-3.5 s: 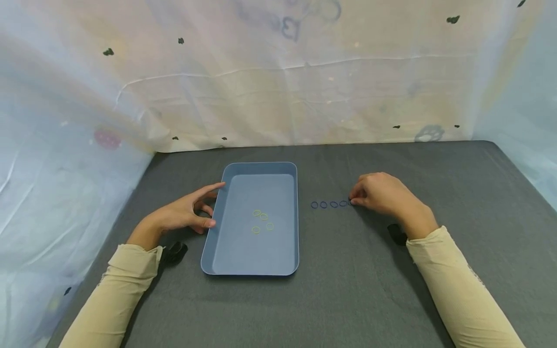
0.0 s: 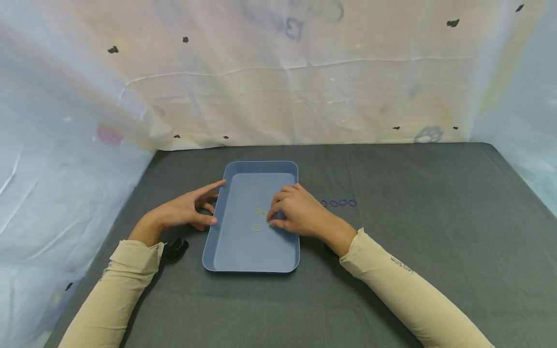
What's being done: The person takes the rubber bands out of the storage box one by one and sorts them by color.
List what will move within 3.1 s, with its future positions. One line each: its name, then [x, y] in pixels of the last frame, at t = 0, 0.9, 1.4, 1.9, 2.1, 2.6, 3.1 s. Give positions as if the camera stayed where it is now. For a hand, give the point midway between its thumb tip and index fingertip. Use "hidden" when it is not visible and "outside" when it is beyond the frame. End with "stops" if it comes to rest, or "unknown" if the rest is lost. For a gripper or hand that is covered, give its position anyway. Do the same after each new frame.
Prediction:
yellow rubber band: [270, 224] [270, 226] [270, 225] [271, 225] [273, 226] [278, 229] [279, 231]
right hand: [265, 225] [266, 228] [268, 225] [270, 226] [271, 226] [277, 228] [277, 230]

